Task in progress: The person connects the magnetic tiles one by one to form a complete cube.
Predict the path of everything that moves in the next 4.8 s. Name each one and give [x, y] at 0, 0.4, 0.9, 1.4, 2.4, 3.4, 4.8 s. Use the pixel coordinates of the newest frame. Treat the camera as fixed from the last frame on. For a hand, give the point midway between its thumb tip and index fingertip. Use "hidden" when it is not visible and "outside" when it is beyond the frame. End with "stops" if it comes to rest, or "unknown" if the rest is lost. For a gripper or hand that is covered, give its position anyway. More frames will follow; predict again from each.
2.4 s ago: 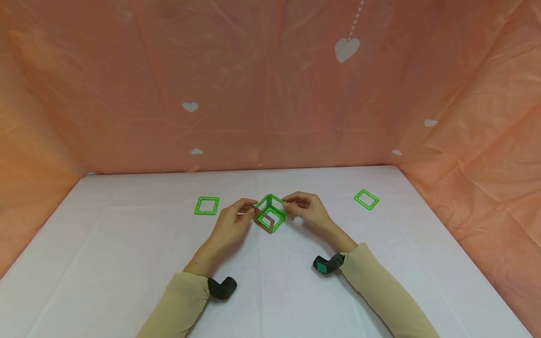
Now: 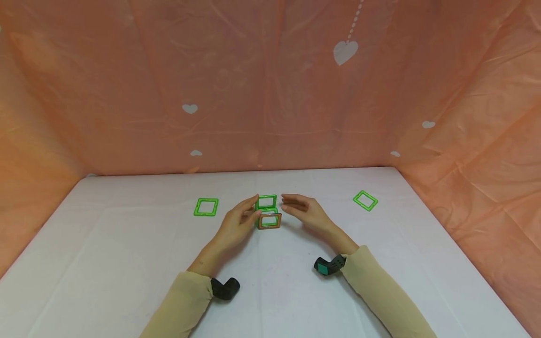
green square magnetic tile: [365, 201] [365, 201] [365, 201] [365, 201] [365, 201] [364, 197] [350, 196]
right hand: [280, 202] [296, 196] [313, 192] [325, 191] [349, 189] [356, 194] [344, 186]

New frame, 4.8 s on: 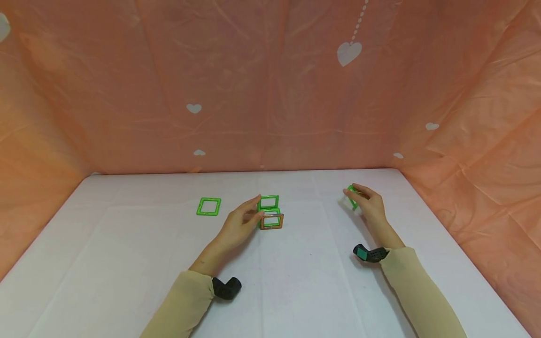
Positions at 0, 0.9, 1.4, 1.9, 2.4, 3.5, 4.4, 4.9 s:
green square magnetic tile: [353, 197] [349, 194] [341, 193] [332, 194] [322, 196] [297, 205] [285, 208] [283, 209]
right hand: [346, 187] [344, 183] [337, 183] [329, 185] [320, 187] [295, 196] [283, 201] [279, 203]

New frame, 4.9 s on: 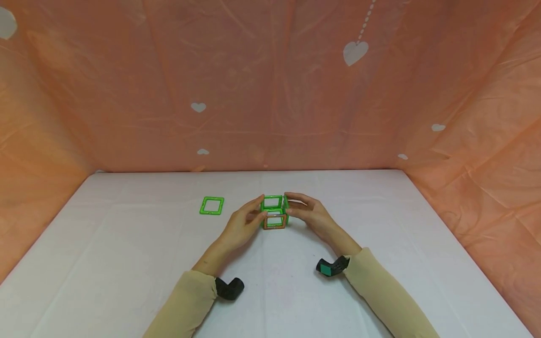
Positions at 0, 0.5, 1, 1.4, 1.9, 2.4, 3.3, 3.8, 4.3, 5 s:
green square magnetic tile: [212, 206] [212, 206] [212, 206] [212, 206] [212, 206] [212, 206] [215, 206] [216, 207] [224, 206] [239, 204]
left hand: [262, 205] [262, 204] [262, 205] [262, 204] [245, 203] [228, 202] [210, 204] [211, 208] [220, 206] [234, 204]

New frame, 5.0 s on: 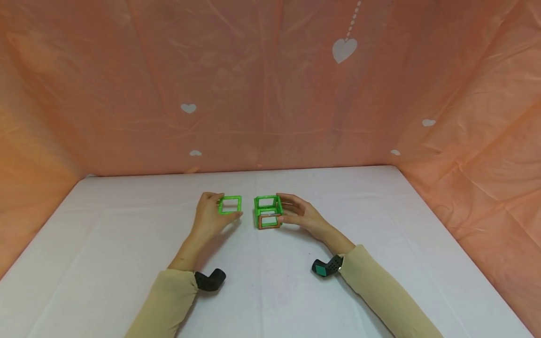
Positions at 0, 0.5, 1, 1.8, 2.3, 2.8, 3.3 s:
green square magnetic tile: [230, 205] [240, 202] [250, 201] [265, 202] [270, 202] stops
left hand: [227, 204] [238, 201] [248, 200] [263, 202] [268, 204] [269, 205] [254, 199]

